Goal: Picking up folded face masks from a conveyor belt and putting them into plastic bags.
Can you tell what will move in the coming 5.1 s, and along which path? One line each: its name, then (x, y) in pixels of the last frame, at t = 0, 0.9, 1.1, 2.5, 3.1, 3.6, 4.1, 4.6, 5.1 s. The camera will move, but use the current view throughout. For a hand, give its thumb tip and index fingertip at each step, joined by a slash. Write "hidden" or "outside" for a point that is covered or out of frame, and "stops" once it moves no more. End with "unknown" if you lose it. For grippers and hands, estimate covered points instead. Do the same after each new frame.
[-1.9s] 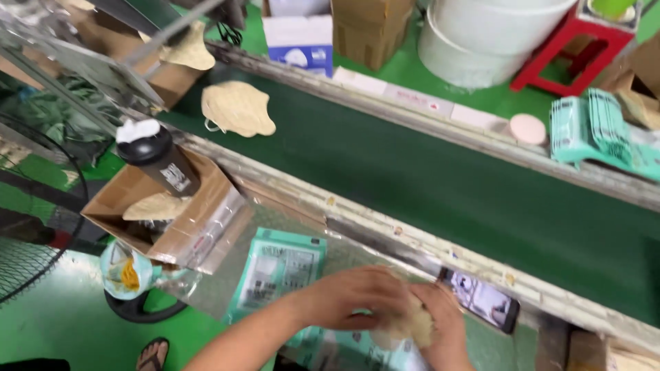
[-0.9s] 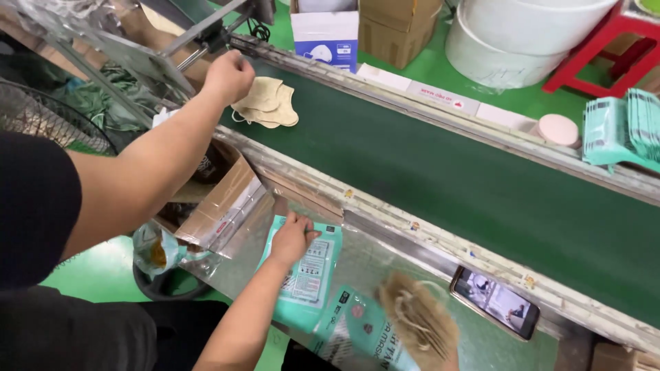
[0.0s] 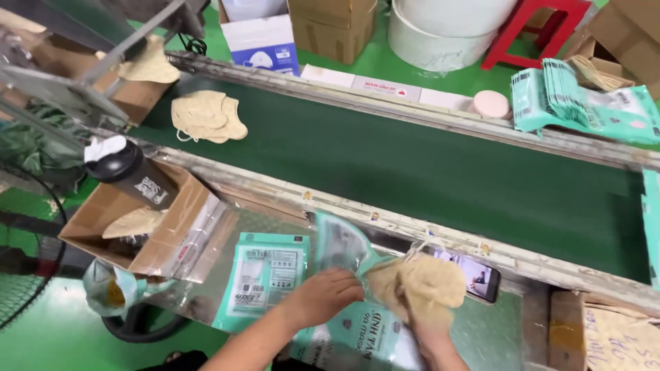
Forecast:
stack of beige folded masks: (418, 289) (373, 298) (360, 300) (561, 202) stops
teal plastic mask bag: (342, 250) (361, 313) (368, 295) (567, 200) stops
stack of beige folded masks: (206, 116) (206, 116) (206, 116) (300, 141) (380, 312) (378, 291) (365, 313) (390, 293) (363, 314)
single beige folded mask: hidden hidden hidden hidden (284, 138) (229, 268) (229, 268) (230, 258) hidden
left hand: (347, 303)/(360, 295) (375, 306)/(373, 302) (354, 272)/(352, 268) (288, 162)/(291, 154) (321, 183)/(313, 169) (340, 341)/(355, 262) (359, 325)/(364, 258) (270, 294)/(265, 260) (335, 288)/(344, 267)
right hand: (406, 286)/(403, 280) (354, 340)/(359, 336) (378, 321)/(375, 310) (395, 313)/(400, 303) (396, 298)/(402, 274) (391, 309)/(397, 291) (375, 327)/(402, 278) (396, 306)/(400, 284) (385, 289)/(373, 277)

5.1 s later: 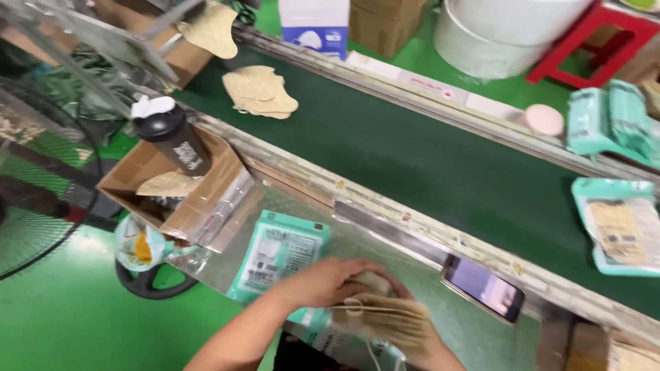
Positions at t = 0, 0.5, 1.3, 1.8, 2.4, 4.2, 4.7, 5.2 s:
stack of beige folded masks: (384, 314) (393, 297) (407, 311) (420, 295) (398, 309) outside hidden hidden
teal plastic mask bag: (278, 258) (278, 258) (292, 268) (363, 269) (397, 308) outside hidden hidden
left hand: (356, 284)/(367, 265) (374, 300)/(387, 278) (293, 236)/(286, 231) (350, 303)/(362, 299) (377, 279)/(374, 280) unknown
right hand: (398, 294)/(386, 280) (414, 297)/(403, 282) (389, 307)/(392, 275) (400, 297)/(396, 287) (381, 334)/(380, 302) (653, 225)/(656, 186) outside outside

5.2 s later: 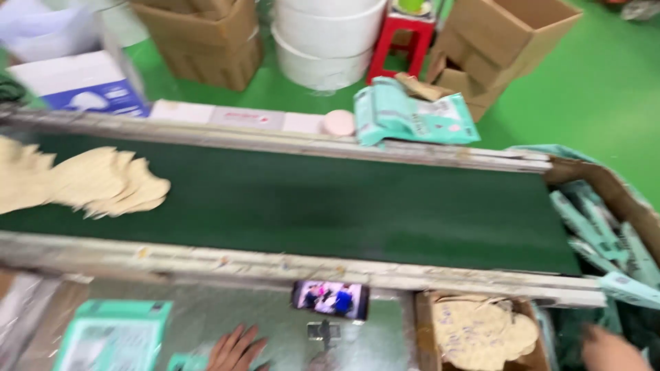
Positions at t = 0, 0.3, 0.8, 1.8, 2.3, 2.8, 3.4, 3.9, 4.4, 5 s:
stack of beige folded masks: (111, 182) (111, 182) (111, 182) (230, 328) (242, 357) (253, 346) (267, 333) (268, 311) (266, 324) (270, 325)
teal plastic mask bag: (113, 338) (113, 338) (113, 338) (113, 338) (113, 338) (110, 332) (159, 296) (138, 325) (197, 340) (195, 345)
left hand: (258, 352)/(260, 337) (261, 345)/(255, 319) (187, 322)/(186, 296) (179, 364)/(170, 316) (199, 365)/(207, 330) (139, 293)/(128, 291) (185, 331)/(187, 317) (187, 352)/(194, 325) (120, 318)/(100, 284) (58, 338)/(69, 298)
right hand: (599, 323)/(601, 309) (402, 324)/(399, 309) (266, 302)/(262, 293) (285, 336)/(289, 306) (270, 337)/(276, 306) unknown

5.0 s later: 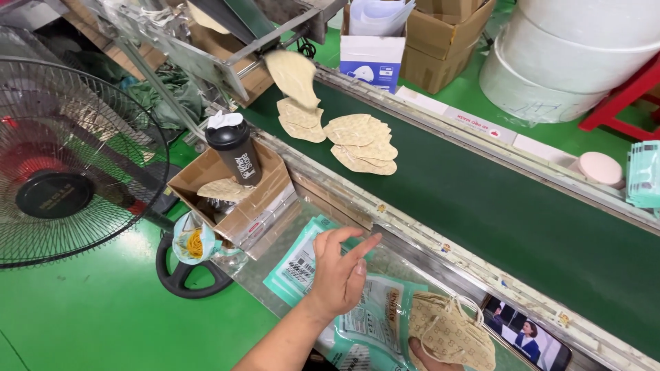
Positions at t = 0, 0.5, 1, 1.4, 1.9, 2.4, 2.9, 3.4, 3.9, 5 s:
stack of beige folded masks: (450, 330) (449, 331) (449, 331) (448, 331) (447, 331) (445, 332) (443, 332) (406, 331) (368, 346) (609, 353)
teal plastic mask bag: (373, 311) (375, 314) (377, 314) (375, 314) (378, 316) (380, 319) (385, 323) (356, 350) (374, 362) (600, 343)
left hand: (363, 264)/(376, 237) (356, 261)/(371, 240) (352, 267)/(368, 239) (353, 267)/(369, 253) (355, 262)/(365, 256) (374, 266)/(380, 253) (396, 298)/(391, 290) (375, 321)/(374, 322) (375, 332)/(373, 320) (389, 308)/(402, 283)

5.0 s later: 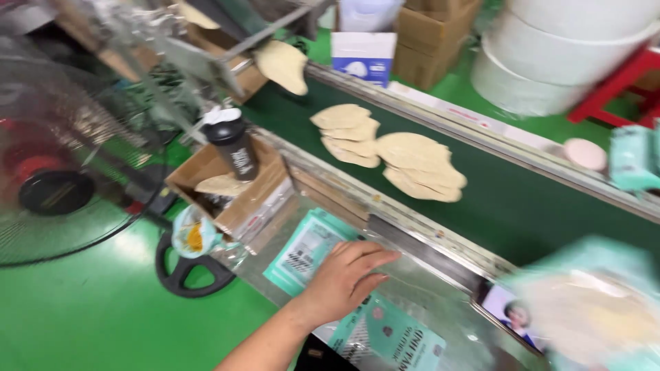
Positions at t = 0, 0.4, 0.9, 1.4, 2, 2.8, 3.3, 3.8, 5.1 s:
stack of beige folded masks: (598, 314) hidden hidden hidden hidden hidden hidden hidden outside
teal plastic mask bag: (588, 304) hidden hidden hidden hidden hidden hidden hidden outside
left hand: (384, 282)/(395, 257) (357, 306)/(365, 297) (363, 303)/(364, 298) (369, 319)/(370, 323) (373, 328)/(380, 322) (376, 341)/(379, 340) (374, 337)/(375, 334) (391, 321)/(390, 320) (453, 322)/(459, 321)
right hand: (468, 321)/(465, 314) (408, 293)/(396, 279) (364, 288)/(353, 281) (369, 296)/(358, 298) (368, 316)/(369, 311) (369, 325)/(373, 317) (369, 320)/(373, 314) (397, 299)/(392, 302) (461, 334)/(454, 311)

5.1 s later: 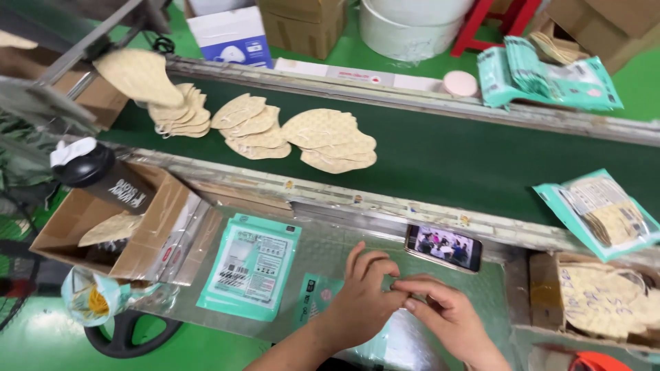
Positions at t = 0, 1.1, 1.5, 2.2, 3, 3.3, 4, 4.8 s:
stack of beige folded masks: (330, 140) (410, 152) (442, 185) (378, 282) (374, 284) (366, 296) (381, 287) (427, 268)
teal plastic mask bag: (251, 266) (251, 266) (251, 266) (251, 266) (251, 266) (251, 266) (259, 267) (336, 244)
left hand: (397, 300)/(402, 298) (409, 185)/(405, 153) (429, 196)/(443, 187) (367, 303)/(370, 243) (354, 295)/(362, 244) (328, 285)/(352, 248) (288, 236)/(282, 226) (353, 297)/(364, 290)
right hand: (409, 307)/(399, 287) (405, 317)/(406, 303) (423, 302)/(448, 283) (380, 314)/(412, 260) (378, 303)/(381, 279) (371, 309)/(383, 278) (390, 307)/(390, 278) (403, 278)/(404, 269)

